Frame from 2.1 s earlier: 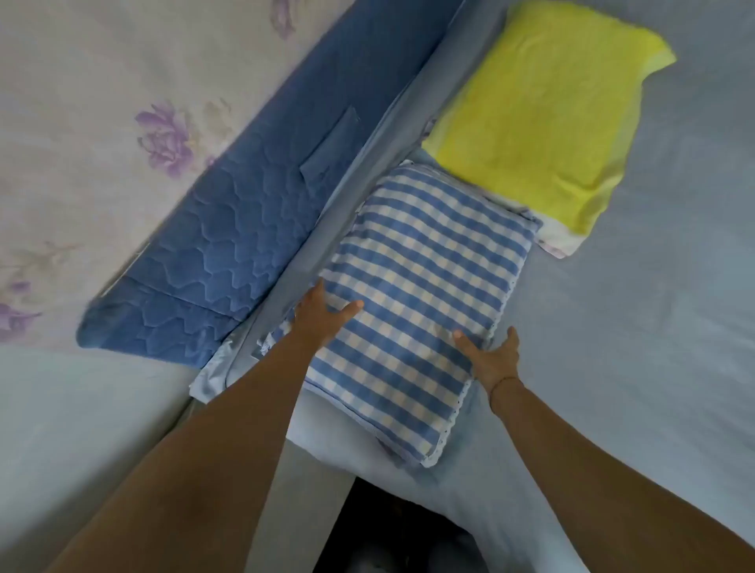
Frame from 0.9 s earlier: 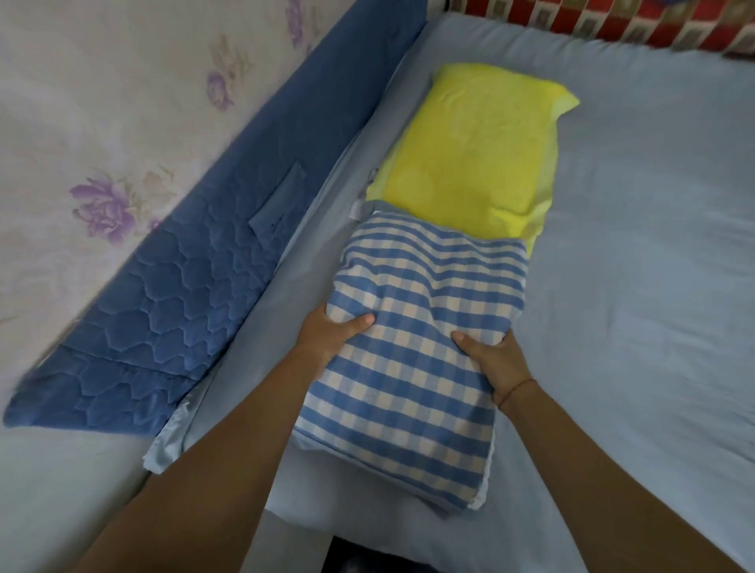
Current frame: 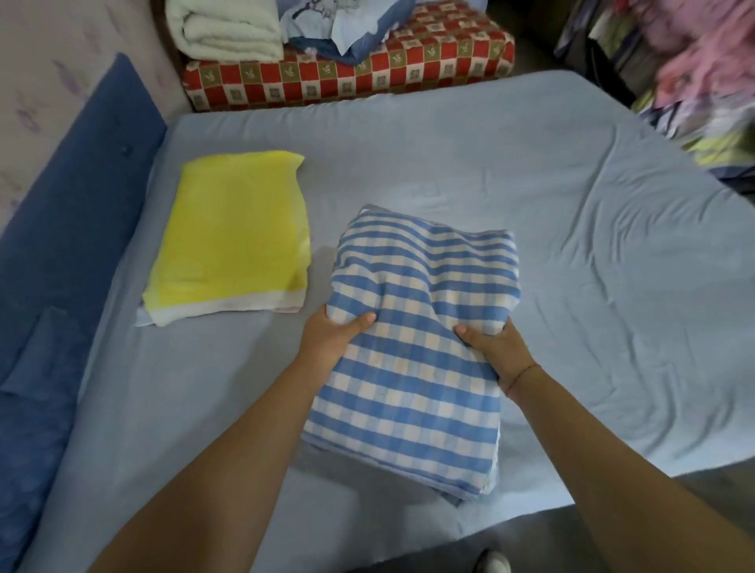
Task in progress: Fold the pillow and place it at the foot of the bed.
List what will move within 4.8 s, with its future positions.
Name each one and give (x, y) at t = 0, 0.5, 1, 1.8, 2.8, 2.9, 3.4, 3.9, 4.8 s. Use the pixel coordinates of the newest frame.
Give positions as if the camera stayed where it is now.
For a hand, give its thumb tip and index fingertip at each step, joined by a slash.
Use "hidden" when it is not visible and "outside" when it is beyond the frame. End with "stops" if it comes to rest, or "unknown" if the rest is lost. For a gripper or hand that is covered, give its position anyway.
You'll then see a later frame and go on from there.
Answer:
blue and white checkered pillow: (415, 346) (601, 326) (733, 298) outside outside outside outside outside outside
left hand: (377, 312)/(357, 301) (555, 288)/(524, 281) (683, 261)/(652, 251) outside outside/(727, 294) outside/(722, 293) outside/(715, 302) (700, 270)/(644, 273) (486, 325)/(426, 337)
right hand: (454, 321)/(469, 303) (643, 299)/(631, 285) outside/(754, 279) outside outside outside outside outside (549, 275)/(556, 235)

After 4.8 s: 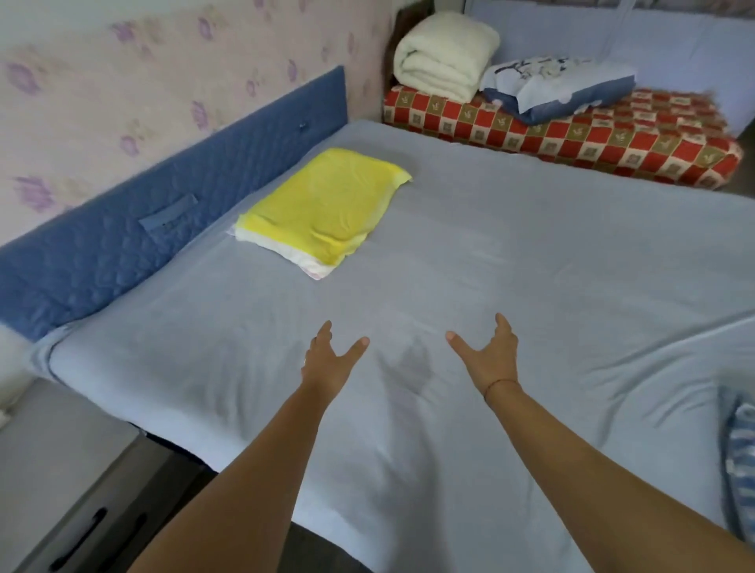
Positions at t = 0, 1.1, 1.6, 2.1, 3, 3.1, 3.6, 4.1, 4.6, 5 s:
pillow with yellow towel cover: (324, 207) (324, 207) (324, 207) (324, 207) (330, 227) (326, 234) (308, 277) (289, 317) (281, 338) (290, 354)
left hand: (365, 336)/(327, 321) (252, 247)/(240, 240) (259, 222)/(245, 219) (262, 221)/(244, 215) (269, 239)/(261, 246) (265, 246)/(257, 256) (232, 304)/(225, 311) (199, 353)/(198, 360) (184, 374)/(175, 380) (226, 309)/(215, 315)
right hand: (445, 330)/(497, 311) (302, 243)/(347, 246) (305, 232)/(344, 235) (300, 232)/(334, 249) (317, 246)/(337, 257) (314, 255)/(336, 265) (295, 318)/(322, 327) (268, 372)/(302, 381) (260, 399)/(299, 406) (299, 331)/(336, 348)

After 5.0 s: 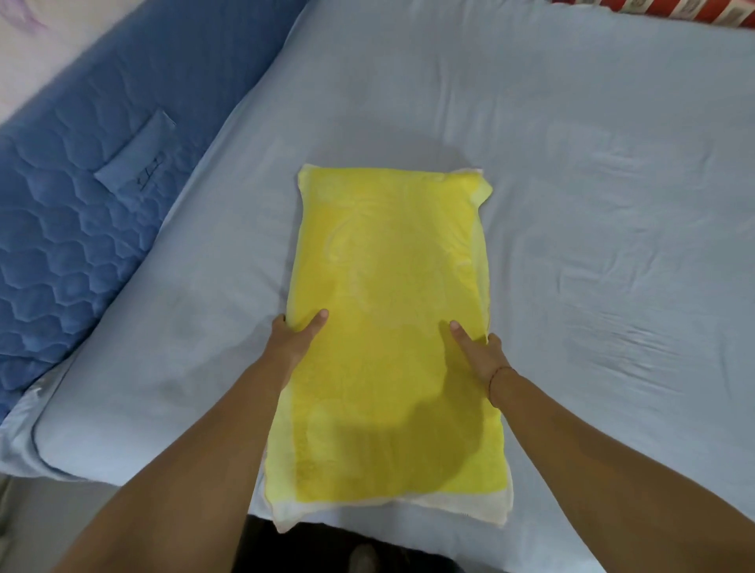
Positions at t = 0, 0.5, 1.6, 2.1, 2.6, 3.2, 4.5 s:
pillow with yellow towel cover: (389, 337) (397, 329) outside outside outside outside outside
left hand: (324, 306)/(291, 313) (350, 283)/(334, 284) outside outside outside outside outside
right hand: (454, 319)/(490, 328) (443, 296)/(451, 289) outside outside outside outside outside

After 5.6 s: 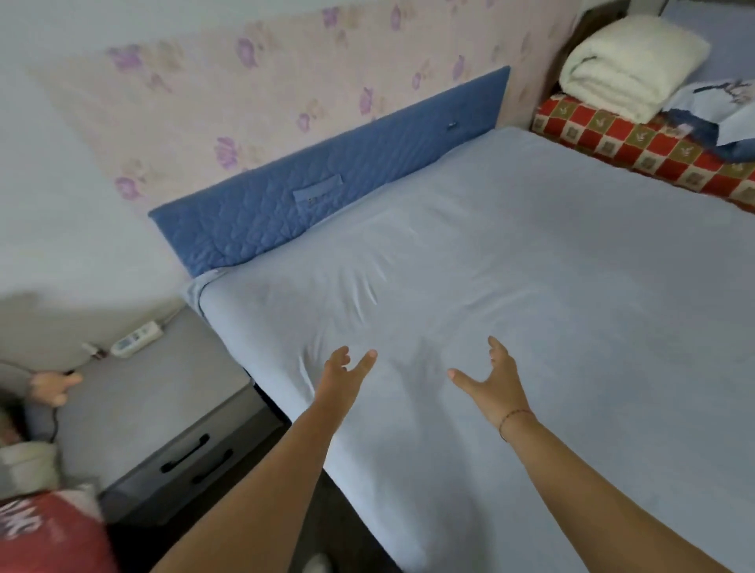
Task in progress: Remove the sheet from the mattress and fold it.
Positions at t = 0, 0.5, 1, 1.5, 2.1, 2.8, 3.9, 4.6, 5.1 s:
light blue-gray bed sheet: (543, 307) (543, 307) (543, 307) (543, 307) (329, 258) (298, 255) (290, 276) (314, 286) (319, 297)
left hand: (372, 349)/(348, 345) (288, 287)/(277, 288) (246, 261)/(237, 265) (199, 277)/(190, 282) (187, 299)/(186, 302) (191, 297)/(193, 309) (187, 318)/(199, 326) (200, 324)/(206, 336) (185, 338)/(191, 347)
right hand: (447, 370)/(488, 336) (336, 305)/(380, 288) (284, 268)/(322, 255) (243, 279)/(276, 274) (241, 298)/(270, 294) (207, 306)/(233, 301) (198, 345)/(206, 348) (204, 347)/(204, 349) (228, 350)/(218, 360)

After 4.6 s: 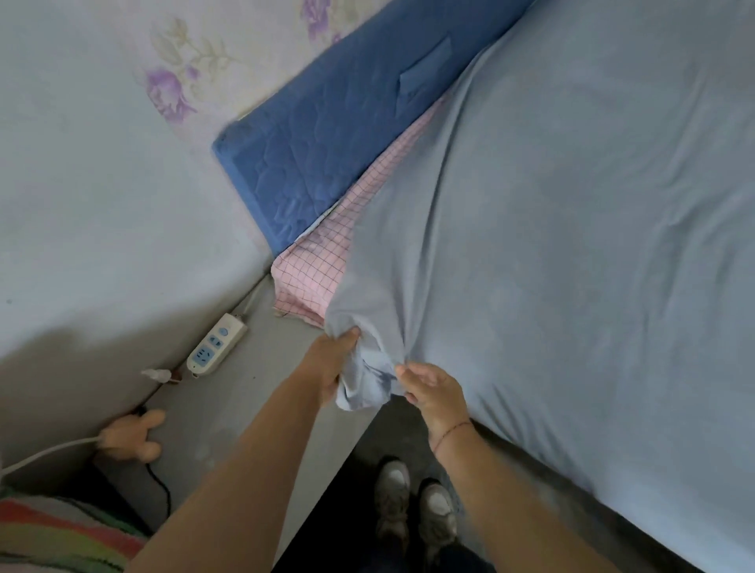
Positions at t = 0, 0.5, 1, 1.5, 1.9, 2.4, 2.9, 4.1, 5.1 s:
light blue-gray bed sheet: (578, 248) (597, 266) (619, 279) (675, 312) (681, 306) (734, 328) outside outside outside
left hand: (360, 326)/(358, 337) (349, 353)/(356, 363) (428, 388)/(422, 381) (441, 389)/(440, 390) (421, 383)/(424, 388) (529, 438)/(551, 468) (516, 432)/(507, 421) outside outside
right hand: (394, 366)/(399, 371) (434, 365)/(401, 372) (427, 401)/(422, 393) (494, 425)/(459, 418) (545, 440)/(530, 428) (575, 479)/(549, 462) (641, 503)/(626, 486) outside outside

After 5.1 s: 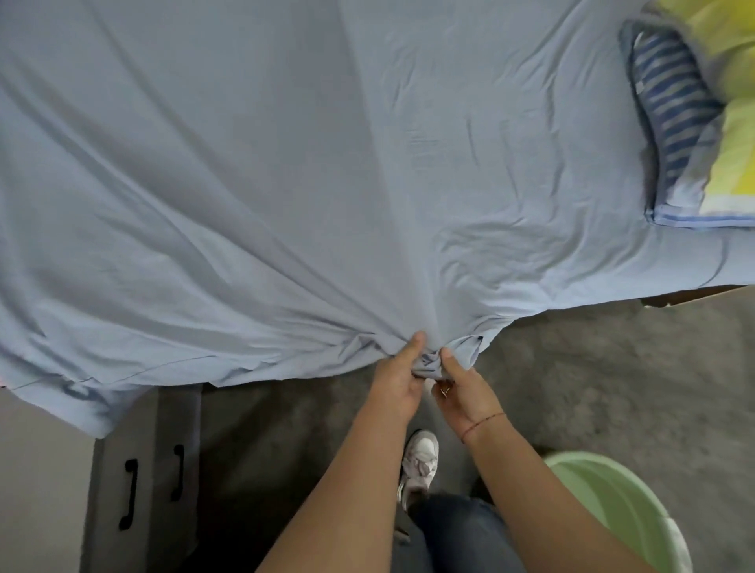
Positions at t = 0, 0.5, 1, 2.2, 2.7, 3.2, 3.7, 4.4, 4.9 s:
light blue-gray bed sheet: (354, 171) (373, 168) (446, 169) (545, 155) (606, 138) (633, 161) (680, 151) (677, 125) (670, 120)
left hand: (428, 336)/(431, 340) (407, 341)/(416, 335) (536, 329)/(545, 334) (685, 290)/(658, 297) (674, 297)/(661, 292) (743, 295)/(715, 302) (675, 278)/(662, 275) outside outside
right hand: (438, 351)/(427, 345) (533, 306)/(512, 306) (569, 337)/(542, 331) (691, 313)/(660, 304) outside/(745, 278) outside outside outside outside

